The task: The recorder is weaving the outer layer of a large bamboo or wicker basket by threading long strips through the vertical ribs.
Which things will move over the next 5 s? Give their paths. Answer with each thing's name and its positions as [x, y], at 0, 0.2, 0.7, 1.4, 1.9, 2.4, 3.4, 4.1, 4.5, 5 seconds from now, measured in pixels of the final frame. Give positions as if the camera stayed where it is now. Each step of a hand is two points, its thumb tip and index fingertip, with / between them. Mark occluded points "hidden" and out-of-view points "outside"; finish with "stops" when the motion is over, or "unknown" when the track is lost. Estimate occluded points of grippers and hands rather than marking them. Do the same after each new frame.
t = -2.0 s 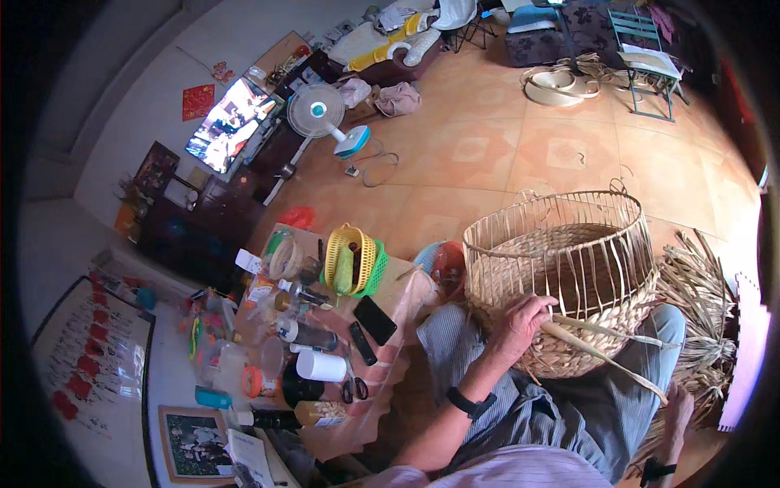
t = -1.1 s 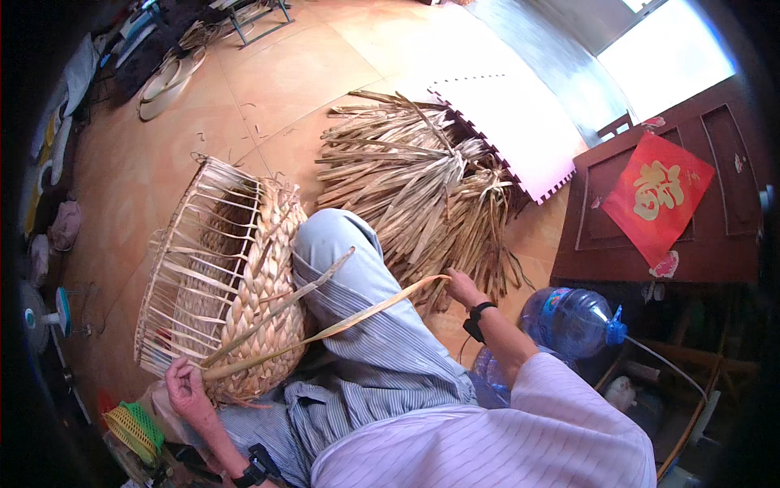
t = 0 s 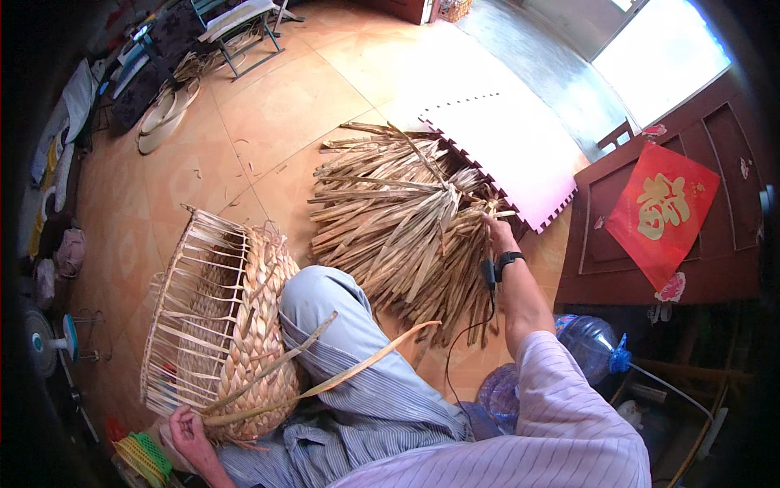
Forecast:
woven wicker basket: [222, 323] [222, 323] [222, 323] [223, 322] [226, 322] [227, 322] [228, 324] [198, 355] [188, 371] [191, 374]
tied bundle of dried reed strips: [461, 262] [463, 263] [465, 272] [472, 198] stops
long pale reed strip: [327, 386] [326, 385] [324, 384] [325, 375] [326, 378] [326, 377] [330, 358] [354, 371] [334, 389] [323, 392]
greenish reed strip: [274, 364] [275, 363] [278, 361] [283, 348] [281, 355] [281, 354] [282, 335] [303, 338] [283, 349] [271, 358]
flat tan reed strip: hidden hidden hidden hidden [475, 275] [477, 243] [549, 217] [241, 415] [293, 376] [295, 382]
left hand: [195, 416]/[183, 406] [195, 417]/[184, 407] [197, 414]/[186, 405] [200, 406]/[190, 397] [198, 411]/[188, 402] [197, 409]/[187, 401] [192, 400]/[180, 389] [210, 408]/[200, 398] [216, 395]/[207, 387] [218, 394]/[198, 382]
right hand: [481, 213]/[482, 218] [485, 222]/[486, 217] [490, 275]/[493, 258] [473, 203]/[485, 192] [484, 251]/[483, 244] [468, 250]/[475, 255] [546, 226]/[539, 212] [241, 419]/[213, 408] [223, 402]/[217, 393] [217, 389]/[215, 382]

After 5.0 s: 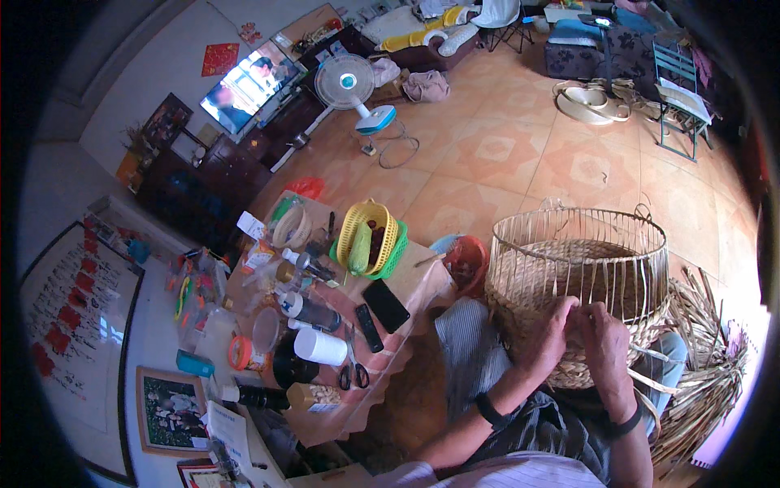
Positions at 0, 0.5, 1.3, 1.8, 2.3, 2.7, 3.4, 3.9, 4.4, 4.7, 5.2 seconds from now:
long pale reed strip: [646, 400] [648, 391] hidden hidden [631, 402] [633, 393] [648, 376] [663, 380] [662, 382] [659, 384] [592, 349]
greenish reed strip: [652, 354] [652, 354] hidden hidden [637, 354] [638, 351] [609, 327] [626, 264] [608, 265] [606, 268] [595, 275]
flat tan reed strip: [643, 379] [643, 373] [611, 349] [604, 356] [623, 353] [623, 349] [632, 339] hidden hidden hidden hidden
left hand: [566, 321]/[575, 300] [557, 330]/[566, 314] [572, 327]/[582, 309] [575, 323]/[582, 315] [565, 324]/[573, 318] [567, 324]/[576, 317] [571, 328]/[574, 319] [585, 340]/[578, 307] [581, 338]/[579, 322] [582, 325]/[580, 317] [585, 323]/[579, 320]
right hand: [583, 321]/[588, 317] [580, 330]/[585, 326] [612, 354]/[613, 340] [632, 361]/[628, 345] [580, 366]/[592, 353] [577, 362]/[579, 352] [595, 345]/[599, 332] [595, 283]/[597, 277] [592, 307]/[592, 290] [603, 317]/[613, 301] [608, 363]/[612, 359]

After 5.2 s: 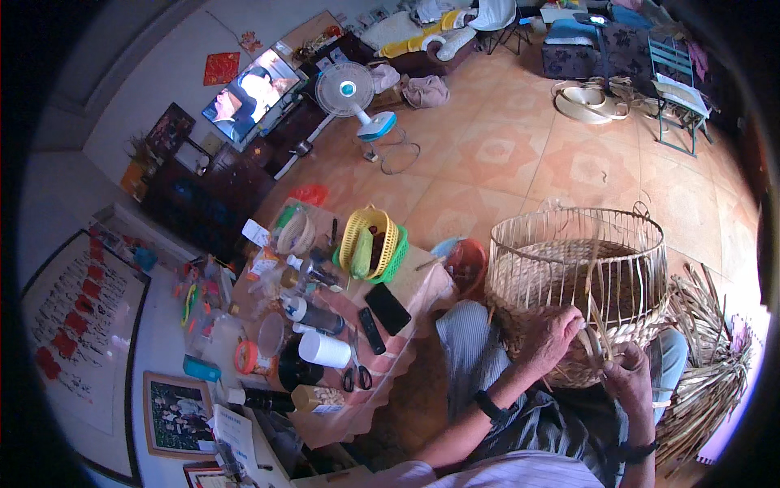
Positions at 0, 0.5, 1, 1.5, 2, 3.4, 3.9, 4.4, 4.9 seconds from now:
long pale reed strip: [590, 348] [596, 359] [610, 379] [614, 365] [611, 359] [674, 370] [601, 306] [575, 331] [551, 305]
greenish reed strip: [591, 274] [569, 301] [620, 340] [609, 333] [608, 337] [668, 294] hidden hidden hidden
left hand: [582, 322]/[576, 319] [580, 322]/[573, 321] [566, 327]/[566, 322] [562, 322]/[572, 311] [566, 323]/[580, 315] [581, 326]/[586, 304] [602, 341]/[594, 306] [590, 329]/[587, 309] [592, 323]/[588, 321]
right hand: [606, 362]/[610, 357] [621, 367]/[616, 375] [691, 353]/[683, 346] [610, 350]/[622, 333] [600, 363]/[615, 351] [615, 293]/[611, 288] [606, 294]/[605, 285] [595, 301]/[596, 288] [609, 314]/[622, 307]

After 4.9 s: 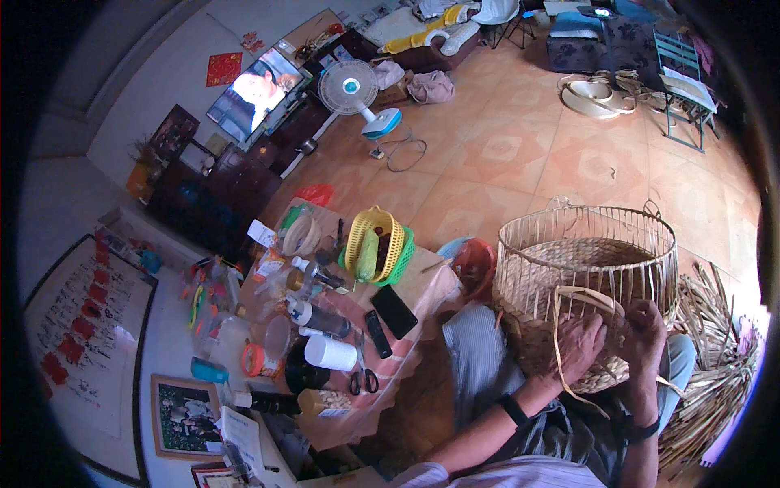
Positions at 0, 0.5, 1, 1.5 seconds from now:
long pale reed strip: [558, 311] [567, 356] [597, 306] [597, 306]
greenish reed strip: hidden [623, 341] [621, 339] [618, 358]
left hand: [600, 328]/[596, 326] [600, 336]/[597, 326] [514, 300]/[533, 304] [586, 345]/[600, 326]
right hand: [617, 319]/[630, 312] [634, 368]/[642, 367] [662, 336]/[656, 335] [666, 360]/[640, 382]

